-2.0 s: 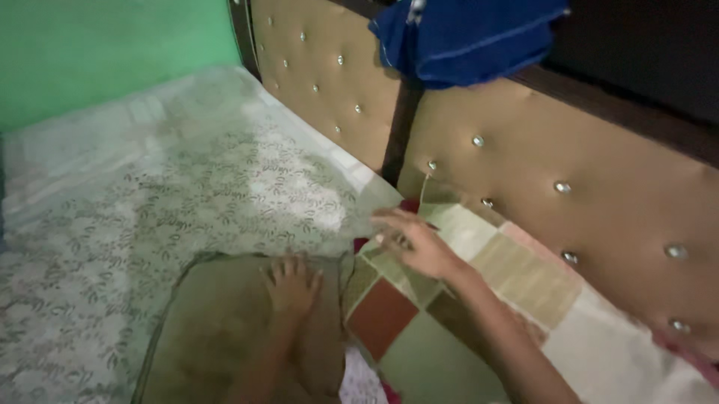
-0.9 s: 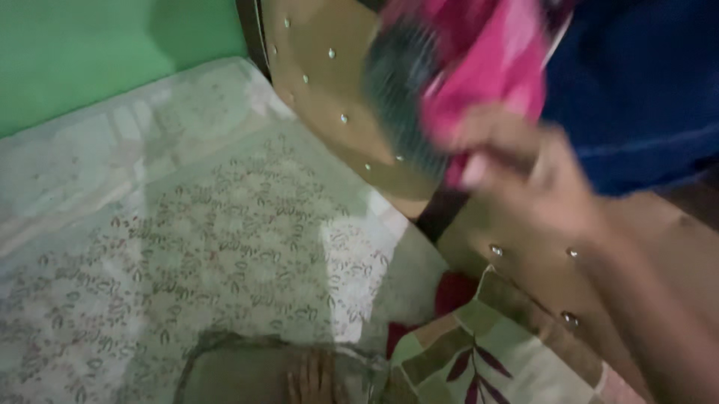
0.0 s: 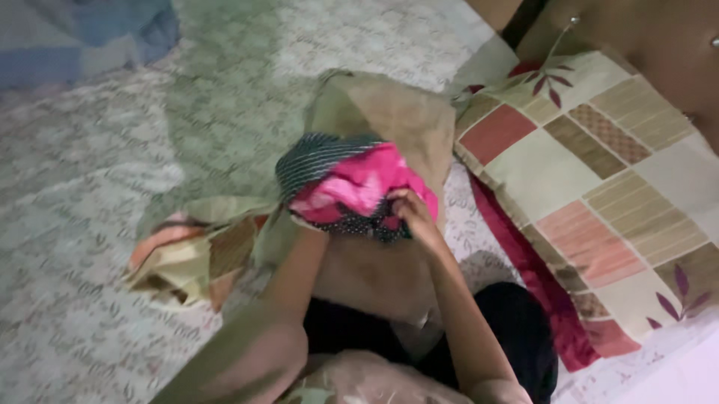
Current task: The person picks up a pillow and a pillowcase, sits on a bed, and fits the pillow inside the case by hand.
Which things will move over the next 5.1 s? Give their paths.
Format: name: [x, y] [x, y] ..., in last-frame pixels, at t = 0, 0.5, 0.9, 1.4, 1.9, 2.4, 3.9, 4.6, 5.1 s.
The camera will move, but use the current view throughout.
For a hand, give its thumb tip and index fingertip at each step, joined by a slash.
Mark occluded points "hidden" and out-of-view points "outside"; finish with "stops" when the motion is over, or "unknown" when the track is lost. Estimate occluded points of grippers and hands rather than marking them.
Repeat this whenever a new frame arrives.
pink and black polka-dot pillowcase: [354, 189] [378, 191] [375, 181] [368, 167] [379, 184] [390, 161] [363, 169] [413, 200] [393, 188]
left hand: [361, 193]/[368, 166] [375, 170]/[365, 147] [281, 128]/[284, 117] [213, 126]/[206, 114] [335, 176]/[333, 168] [367, 161]/[368, 153] [253, 96]/[258, 82] [307, 188]/[314, 174] [256, 113]/[271, 108]
right hand: [390, 211]/[383, 199] [408, 189]/[436, 167] [502, 190]/[482, 179] [567, 215]/[554, 218] [386, 231]/[387, 207] [398, 214]/[411, 190] [479, 216]/[478, 178] [531, 192]/[512, 175] [523, 205]/[530, 179]

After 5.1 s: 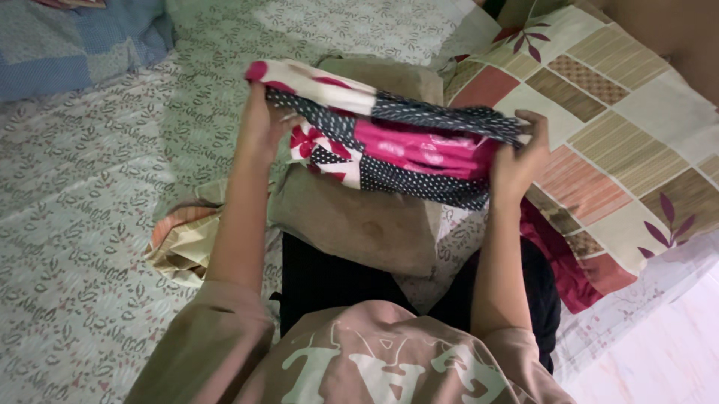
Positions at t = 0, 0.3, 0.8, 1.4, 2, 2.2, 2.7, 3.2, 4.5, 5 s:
pink and black polka-dot pillowcase: [388, 140] [412, 145] [411, 140] [408, 26] [376, 115] [373, 119] [365, 134] [369, 119] [392, 152] [394, 146]
bare brown pillow: [362, 200] [362, 200] [362, 200] [362, 200] [362, 200] [362, 200] [362, 200] [392, 214] [495, 221] [488, 233]
left hand: [257, 80]/[271, 77] [278, 115]/[294, 89] [298, 112]/[294, 102] [262, 38]/[255, 24] [269, 122]/[254, 116] [275, 132]/[267, 129] [274, 133]/[280, 142] [258, 132]/[264, 139] [379, 229]/[400, 186] [393, 190]/[395, 185]
right hand: [510, 144]/[513, 118] [544, 127]/[531, 119] [534, 102]/[519, 91] [538, 88]/[569, 48] [447, 159]/[435, 162] [451, 167]/[443, 163] [436, 217]/[435, 222] [465, 151]/[469, 139] [499, 141]/[513, 127] [480, 150]/[505, 149]

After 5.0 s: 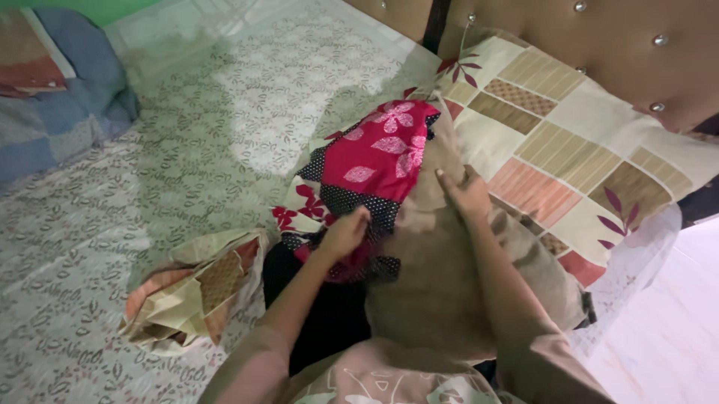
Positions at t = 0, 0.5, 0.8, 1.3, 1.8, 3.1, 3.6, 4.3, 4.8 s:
pink and black polka-dot pillowcase: [359, 182] [304, 154] [292, 142] [218, 149] [199, 166] [236, 242] [313, 152] [392, 130] [352, 149]
bare brown pillow: [455, 252] [444, 241] [439, 231] [439, 222] [427, 222] [402, 259] [410, 288] [402, 263] [399, 257]
left hand: [365, 223]/[367, 218] [220, 102]/[215, 104] [152, 84]/[146, 85] outside [65, 54]/[56, 59] [325, 194]/[336, 188] [341, 60]/[331, 56] [344, 127]/[353, 113] [248, 163]/[246, 169]
right hand: [439, 174]/[463, 170] [452, 189]/[455, 177] [478, 201]/[476, 178] [499, 221]/[498, 180] [508, 248]/[491, 199] [412, 160]/[423, 102] [356, 223]/[339, 189] [373, 168]/[399, 133] [387, 177]/[410, 141]

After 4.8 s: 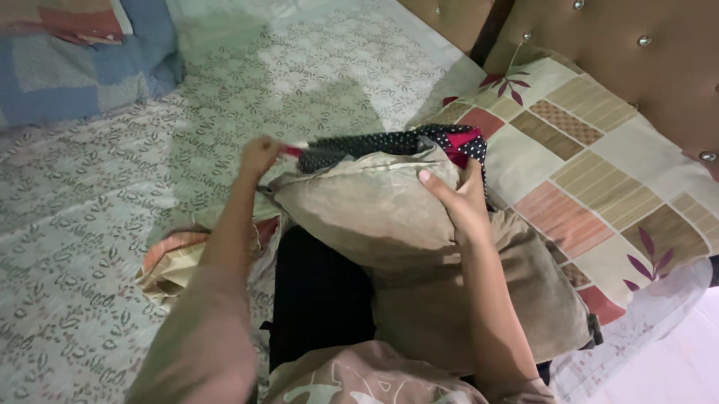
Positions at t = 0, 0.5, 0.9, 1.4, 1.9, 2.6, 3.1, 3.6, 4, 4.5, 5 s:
pink and black polka-dot pillowcase: [388, 144] [465, 130] [480, 135] [426, 163] [436, 199] [457, 173] [428, 162] [403, 173] [408, 183] [402, 167] [399, 149]
bare brown pillow: [427, 252] [427, 239] [428, 242] [435, 262] [444, 280] [439, 272] [428, 265] [424, 260] [426, 258] [426, 254] [434, 246]
left hand: [280, 142]/[278, 148] [288, 155]/[297, 150] [297, 166]/[300, 158] [312, 195]/[320, 188] [461, 176]/[460, 182] [437, 156]/[433, 160] [423, 184]/[435, 169] [395, 198]/[398, 189] [293, 154]/[290, 142] [283, 166]/[289, 164] [291, 184]/[295, 178]
right hand: [423, 175]/[451, 143] [478, 154]/[478, 146] [484, 153]/[489, 145] [461, 197]/[489, 160] [441, 226]/[467, 172] [422, 222]/[443, 189] [419, 189]/[432, 184] [442, 189]/[442, 164] [470, 208]/[464, 196] [474, 193]/[469, 197] [498, 174]/[489, 187]

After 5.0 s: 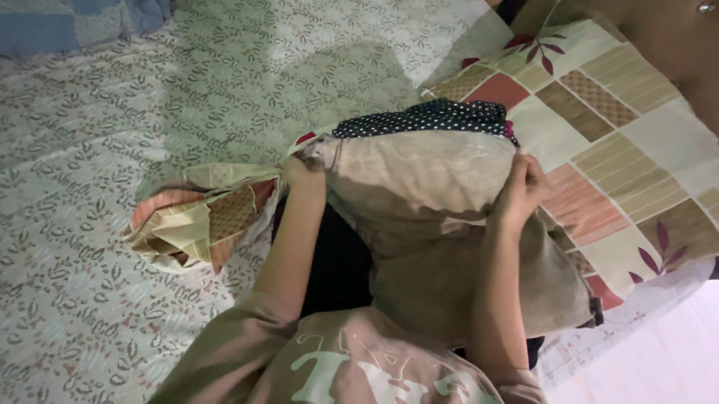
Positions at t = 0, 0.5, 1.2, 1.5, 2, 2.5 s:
pink and black polka-dot pillowcase: [418, 119] [383, 115] [209, 160] stops
bare brown pillow: [444, 227] [447, 228] [437, 207] [438, 208] [456, 225] [456, 225]
beige and orange checked pillowcase: [202, 220] [202, 220] [208, 229] [203, 223] [269, 195] [371, 189]
left hand: [293, 145]/[297, 139] [255, 116]/[257, 108] [220, 238]/[201, 233] [227, 224]/[218, 213] [304, 146]/[297, 129] [359, 171]/[351, 123]
right hand: [522, 155]/[509, 167] [524, 148]/[513, 156] [501, 132]/[511, 117] [492, 135]/[507, 120] [359, 199]/[374, 147] [391, 142]/[381, 121]

